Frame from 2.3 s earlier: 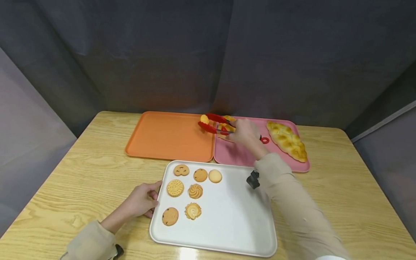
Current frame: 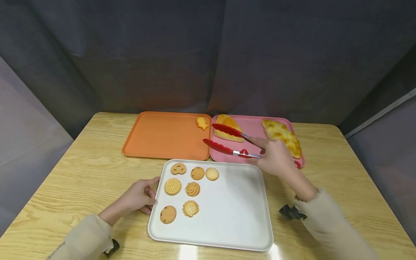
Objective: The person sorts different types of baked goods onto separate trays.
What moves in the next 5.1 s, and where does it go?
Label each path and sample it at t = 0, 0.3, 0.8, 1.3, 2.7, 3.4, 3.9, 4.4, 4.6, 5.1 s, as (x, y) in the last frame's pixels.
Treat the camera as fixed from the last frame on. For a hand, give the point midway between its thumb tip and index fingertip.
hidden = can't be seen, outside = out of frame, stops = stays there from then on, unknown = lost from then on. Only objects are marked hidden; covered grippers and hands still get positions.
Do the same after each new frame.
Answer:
red and steel tongs: (246, 146) (249, 151) (258, 171) (264, 183) (250, 181) (251, 184) (250, 180) (250, 178) (250, 178) (251, 172)
right hand: (252, 148) (256, 154) (265, 173) (270, 185) (253, 182) (256, 184) (254, 182) (254, 180) (253, 180) (254, 175)

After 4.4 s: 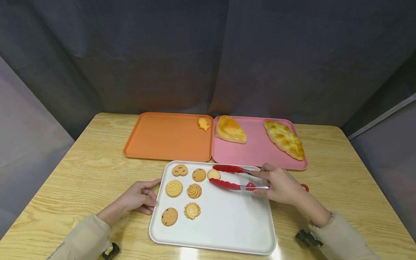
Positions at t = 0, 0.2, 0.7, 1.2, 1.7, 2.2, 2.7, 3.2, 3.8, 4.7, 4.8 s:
red and steel tongs: (252, 181) (252, 180) (253, 174) (249, 163) (241, 150) (236, 141) (232, 140) (230, 140) (233, 142) (244, 153) (245, 155)
small plain round cookie: (214, 175) (214, 175) (213, 168) (210, 158) (205, 144) (203, 137) stops
right hand: (256, 182) (256, 182) (256, 177) (253, 166) (245, 153) (241, 144) (235, 142) (234, 142) (237, 143) (248, 157) (249, 158)

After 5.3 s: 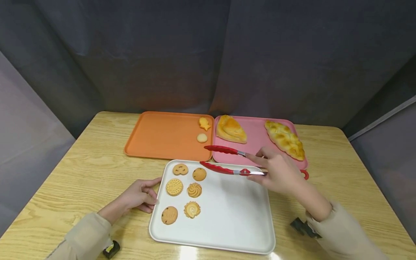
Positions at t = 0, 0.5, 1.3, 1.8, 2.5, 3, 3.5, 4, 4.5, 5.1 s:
red and steel tongs: (248, 163) (246, 178) (239, 200) (235, 205) (231, 205) (232, 207) (233, 206) (236, 198) (239, 186) (240, 170)
lion face cookie: (192, 209) (192, 209) (192, 209) (192, 209) (192, 209) (192, 209) (193, 207) (194, 197) (198, 183) (200, 166)
right hand: (251, 168) (251, 180) (243, 201) (240, 207) (235, 205) (235, 208) (237, 207) (240, 200) (243, 188) (244, 174)

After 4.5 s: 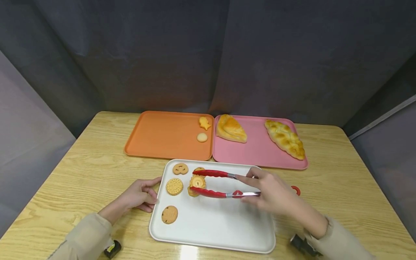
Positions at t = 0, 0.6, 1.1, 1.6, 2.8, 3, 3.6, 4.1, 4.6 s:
red and steel tongs: (239, 186) (239, 170) (237, 159) (234, 152) (235, 152) (238, 154) (244, 163) (246, 174) (246, 183)
lion face cookie: (198, 183) (200, 166) (202, 154) stops
right hand: (243, 187) (244, 174) (241, 164) (237, 156) (239, 155) (242, 157) (247, 167) (249, 176) (249, 184)

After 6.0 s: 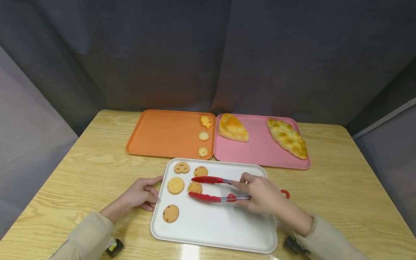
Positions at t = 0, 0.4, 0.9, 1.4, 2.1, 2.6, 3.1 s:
red and steel tongs: (234, 190) (234, 183) (233, 169) (231, 152) (226, 137) (224, 125) (221, 122)
swirl butter cookie: (195, 188) (195, 180) (194, 166) (193, 147) (193, 131) (194, 119) (195, 115)
right hand: (237, 191) (238, 185) (237, 173) (234, 155) (230, 140) (229, 128) (226, 124)

